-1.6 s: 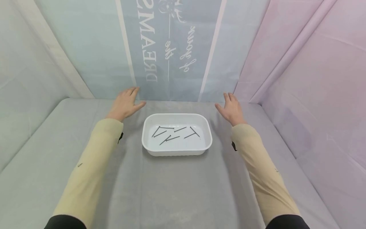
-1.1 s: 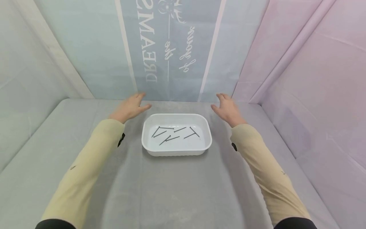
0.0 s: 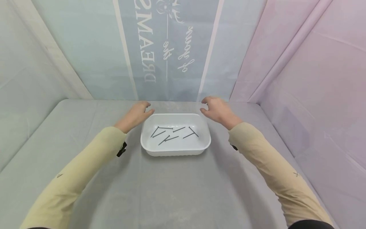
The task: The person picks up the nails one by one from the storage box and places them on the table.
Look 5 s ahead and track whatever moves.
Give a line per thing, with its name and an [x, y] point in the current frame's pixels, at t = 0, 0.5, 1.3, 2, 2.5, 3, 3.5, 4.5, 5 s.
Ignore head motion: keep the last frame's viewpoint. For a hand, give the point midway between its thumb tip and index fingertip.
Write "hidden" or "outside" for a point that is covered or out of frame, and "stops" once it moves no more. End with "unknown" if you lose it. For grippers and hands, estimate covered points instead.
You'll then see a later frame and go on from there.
left hand: [153, 107] [152, 109] [150, 114] [149, 116] stops
right hand: [205, 106] [200, 110] [188, 115] [178, 118] [172, 120] [168, 123] [165, 126] [162, 132] [161, 134]

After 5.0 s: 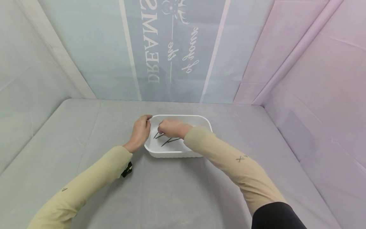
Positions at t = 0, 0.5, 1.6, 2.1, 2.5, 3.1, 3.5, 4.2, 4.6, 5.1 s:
dark metal nail: [161, 135] [161, 135] [163, 134] [166, 131] [171, 128] [176, 122] [181, 120] [191, 114] [197, 111] [206, 111]
right hand: [165, 135] [164, 135] [167, 135] [170, 133] [175, 129] [182, 123] [186, 120] [196, 116] [202, 113] [210, 113]

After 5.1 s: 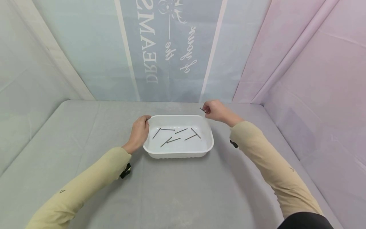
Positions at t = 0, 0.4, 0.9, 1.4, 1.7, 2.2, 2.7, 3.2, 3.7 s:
dark metal nail: [204, 111] [209, 113] [215, 117] [218, 121] [219, 124] [220, 127] stops
right hand: [208, 112] [214, 114] [219, 118] [222, 122] [223, 124] [224, 127] [224, 129] [225, 128] [221, 119]

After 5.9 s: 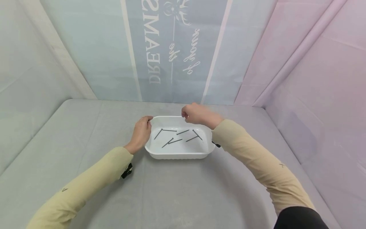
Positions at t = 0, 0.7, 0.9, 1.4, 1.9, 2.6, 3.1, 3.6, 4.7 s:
right hand: [188, 118] [176, 121] [173, 123] [169, 127] [165, 131] [163, 135] [161, 136] [160, 136] [168, 138]

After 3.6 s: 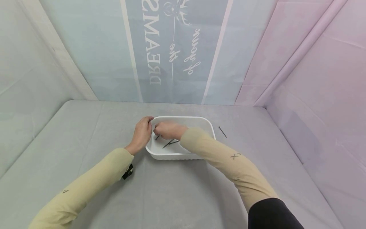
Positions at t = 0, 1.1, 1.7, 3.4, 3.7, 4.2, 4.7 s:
dark metal nail: [159, 135] [164, 138] [170, 134] [185, 127] [189, 126] [195, 124] [206, 123]
right hand: [161, 137] [169, 139] [175, 135] [191, 128] [195, 128] [201, 126] [211, 125]

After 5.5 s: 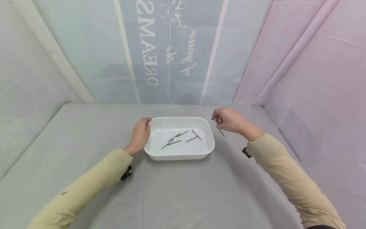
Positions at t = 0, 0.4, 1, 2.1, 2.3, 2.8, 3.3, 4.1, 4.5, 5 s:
dark metal nail: [216, 121] [221, 121] [229, 123] [236, 132] [237, 133] [236, 136] [235, 137] stops
right hand: [220, 122] [225, 122] [233, 123] [240, 131] [241, 132] [240, 135] [238, 136] [238, 134] [233, 131] [228, 127]

